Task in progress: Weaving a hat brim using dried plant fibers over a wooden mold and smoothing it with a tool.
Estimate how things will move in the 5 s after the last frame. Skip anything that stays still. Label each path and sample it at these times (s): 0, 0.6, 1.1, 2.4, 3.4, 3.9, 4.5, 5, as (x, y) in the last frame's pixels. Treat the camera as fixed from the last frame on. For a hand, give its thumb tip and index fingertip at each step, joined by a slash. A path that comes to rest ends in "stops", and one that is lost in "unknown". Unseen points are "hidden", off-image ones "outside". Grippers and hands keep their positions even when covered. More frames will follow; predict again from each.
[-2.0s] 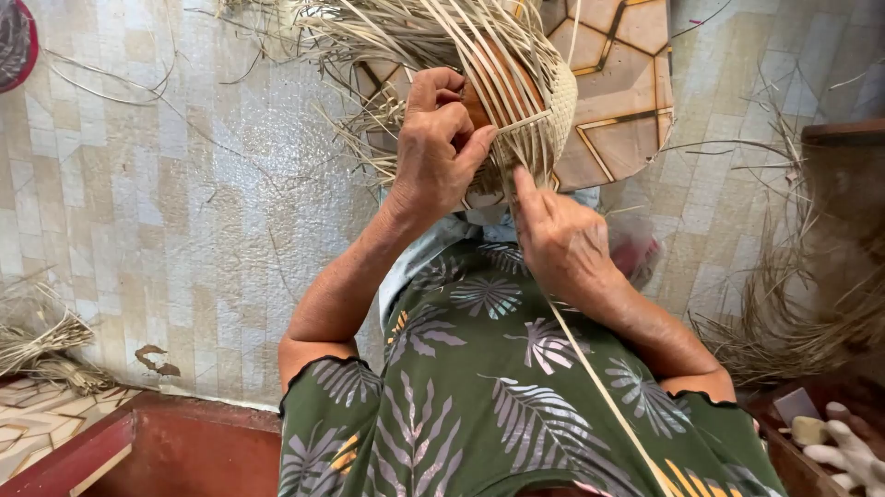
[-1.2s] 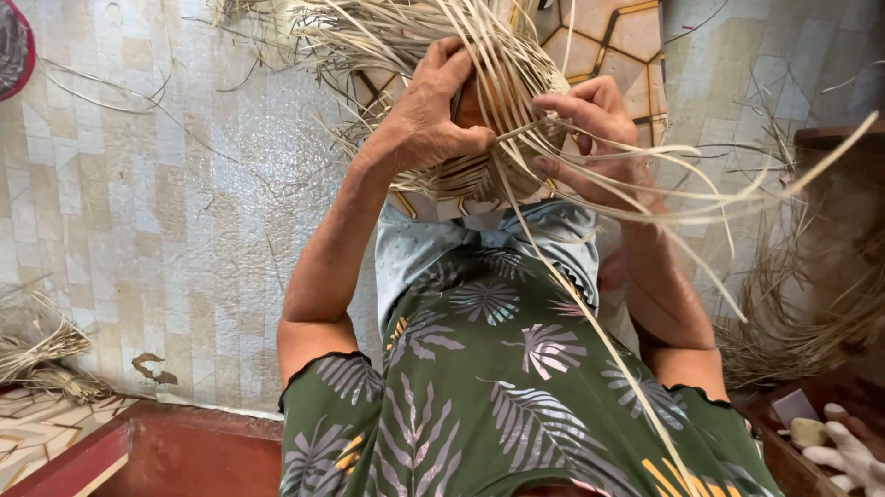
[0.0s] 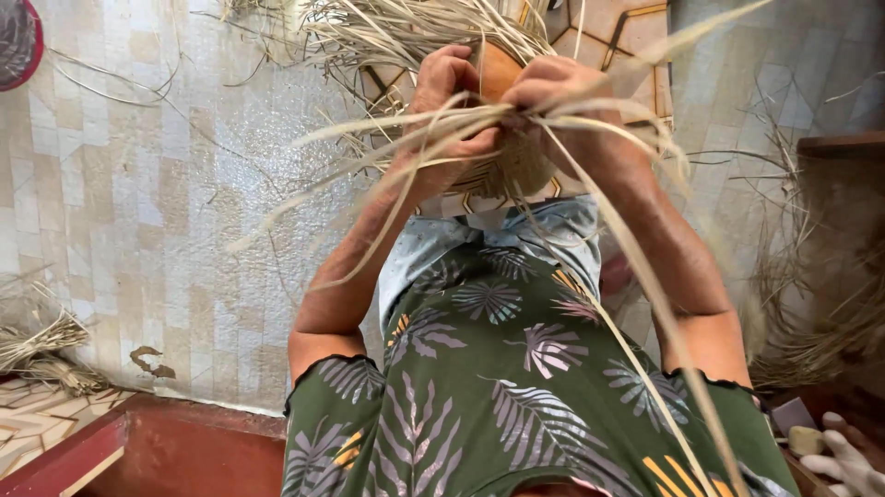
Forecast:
partly woven straw hat with loose fibers: (512, 127) (511, 138) (519, 128) (529, 122) (530, 119) (542, 117) (531, 111) (524, 119)
left hand: (513, 127)/(481, 91) (514, 127)/(490, 72) (532, 117)/(516, 94) (525, 121)/(525, 74) (550, 131)/(528, 57) (558, 123)/(545, 54) (555, 75)/(558, 73) outside
right hand: (500, 115)/(503, 113) (511, 161)/(513, 150) (541, 83)/(531, 105) (530, 104)/(540, 99) (561, 102)/(556, 87) (538, 90)/(547, 86) (534, 163)/(552, 111) (516, 208)/(527, 195)

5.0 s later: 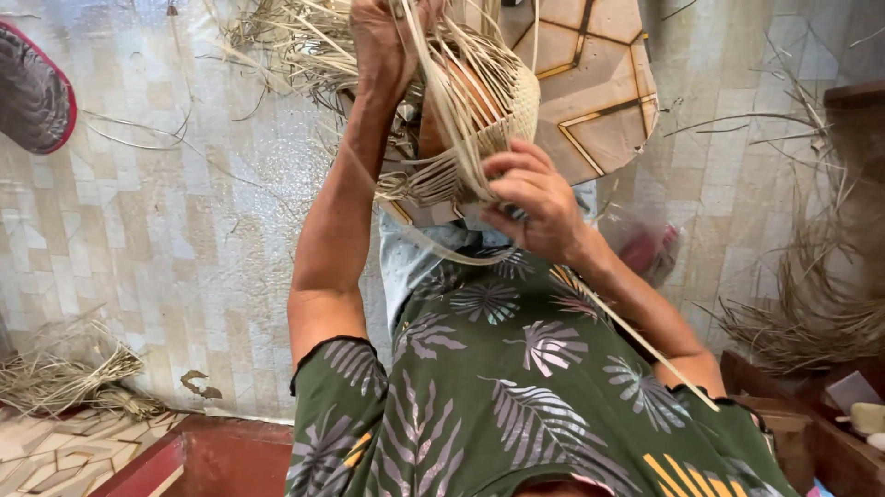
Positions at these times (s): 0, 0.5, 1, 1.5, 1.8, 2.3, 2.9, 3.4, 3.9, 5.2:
partly woven straw hat with loose fibers: (481, 121) (489, 124) (482, 104) (477, 108) (478, 108) (462, 108) (490, 88) (470, 127) (463, 130) (472, 127)
left hand: outside/(418, 10) outside (524, 182)/(506, 104) (505, 177)/(495, 116) (512, 180)/(494, 117) (520, 240)/(516, 235) (486, 96)/(489, 106) (436, 141)/(420, 151) (438, 138)/(423, 157) (450, 130)/(432, 92)
right hand: (476, 213)/(485, 198) (589, 192)/(665, 153) (523, 127)/(512, 98) (519, 123)/(514, 117) (520, 122)/(515, 120) (445, 154)/(448, 157) (505, 148)/(544, 65) (502, 141)/(491, 113) (500, 140)/(469, 125) (502, 153)/(504, 92)

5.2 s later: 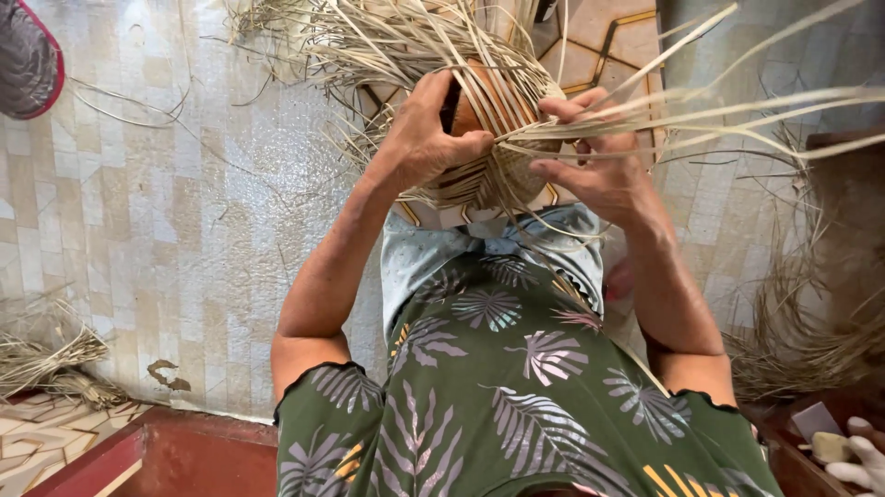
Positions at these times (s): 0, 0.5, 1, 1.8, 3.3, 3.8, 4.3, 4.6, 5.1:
left hand: (486, 136)/(467, 97) (483, 143)/(514, 77) (490, 141)/(499, 66) (485, 141)/(486, 71) (488, 134)/(490, 100) (517, 128)/(500, 92) (522, 129)/(513, 83) (514, 133)/(511, 104) (500, 63)/(488, 59)
right hand: (535, 164)/(543, 104) (528, 143)/(541, 97) (522, 138)/(528, 102) (491, 149)/(488, 108) (502, 158)/(509, 154) (521, 92)/(528, 98) (505, 113)/(510, 113) (531, 145)/(553, 144) (529, 126)/(531, 121)

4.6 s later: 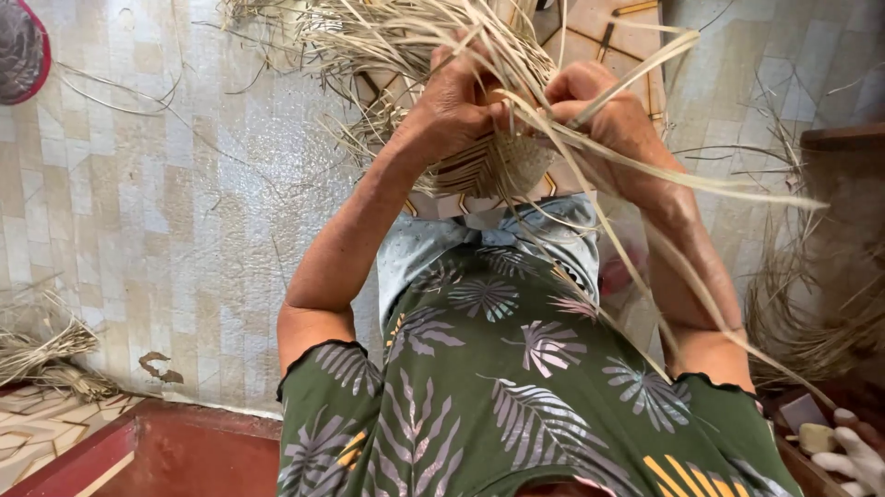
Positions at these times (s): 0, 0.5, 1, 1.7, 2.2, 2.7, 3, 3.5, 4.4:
partly woven straw hat with loose fibers: (517, 119) (517, 117) (524, 115) (532, 112) (494, 105) (511, 119) (513, 125) (515, 89) (516, 91)
left hand: (520, 117)/(517, 87) (507, 44)/(494, 40) (532, 107)/(533, 62) (522, 92)/(548, 59) (487, 25)/(500, 40) unknown
right hand: (537, 129)/(560, 128) (535, 110)/(538, 103) (547, 71)/(545, 70) (547, 72)/(551, 52) (492, 151)/(501, 129) (548, 205)/(557, 182) (615, 181)/(707, 142) (555, 117)/(542, 90) (540, 104)/(537, 115)

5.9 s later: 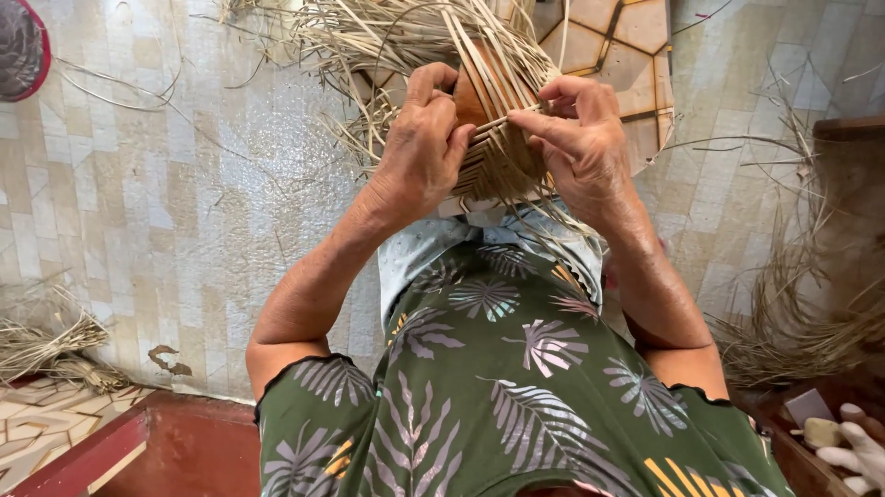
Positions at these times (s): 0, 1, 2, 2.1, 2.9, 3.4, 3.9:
left hand: (467, 127)/(455, 136) (479, 123)/(466, 135) (482, 121)/(529, 68) (478, 121)/(532, 71) (491, 128)/(491, 75) (507, 125)/(505, 95) (500, 122)/(498, 83)
right hand: (537, 130)/(511, 113) (535, 195)/(523, 160) (593, 109)/(598, 65) (548, 127)/(556, 85) (491, 134)/(497, 122) (495, 122)/(495, 109) (504, 155)/(500, 129)

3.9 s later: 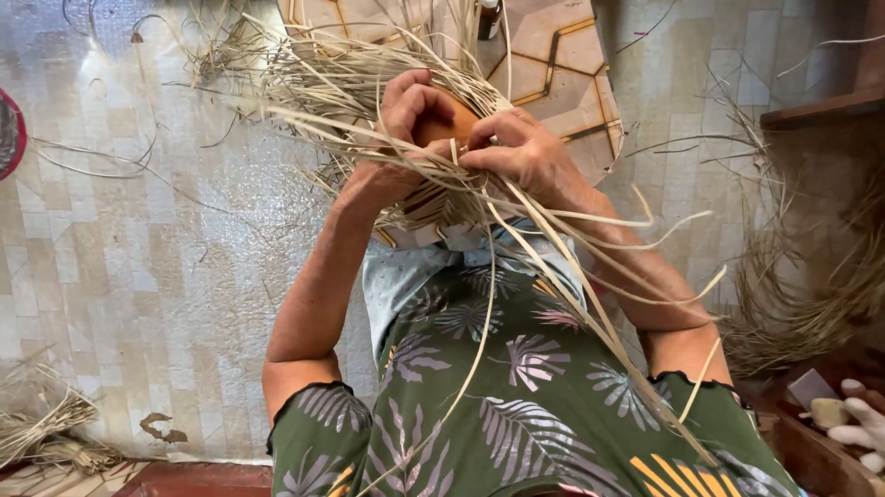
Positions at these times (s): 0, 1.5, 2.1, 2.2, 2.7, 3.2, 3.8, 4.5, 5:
partly woven straw hat with loose fibers: (459, 155) (471, 141) (475, 145) (478, 143) (477, 143) (487, 141) (489, 140) (487, 139) (461, 138)
left hand: (456, 153)/(449, 118) (473, 136)/(456, 113) (488, 127)/(454, 110) (482, 119)/(456, 104) (468, 131)/(451, 103) (492, 132)/(449, 88) (474, 136)/(480, 126) (482, 133)/(485, 122) (461, 89)/(458, 99)
right hand: (465, 182)/(457, 159) (474, 131)/(483, 122) (493, 124)/(510, 119) (480, 111)/(503, 101) (503, 148)/(510, 148) (484, 124)/(489, 120) (497, 130)/(505, 112) (500, 144)/(498, 136) (449, 178)/(465, 125)

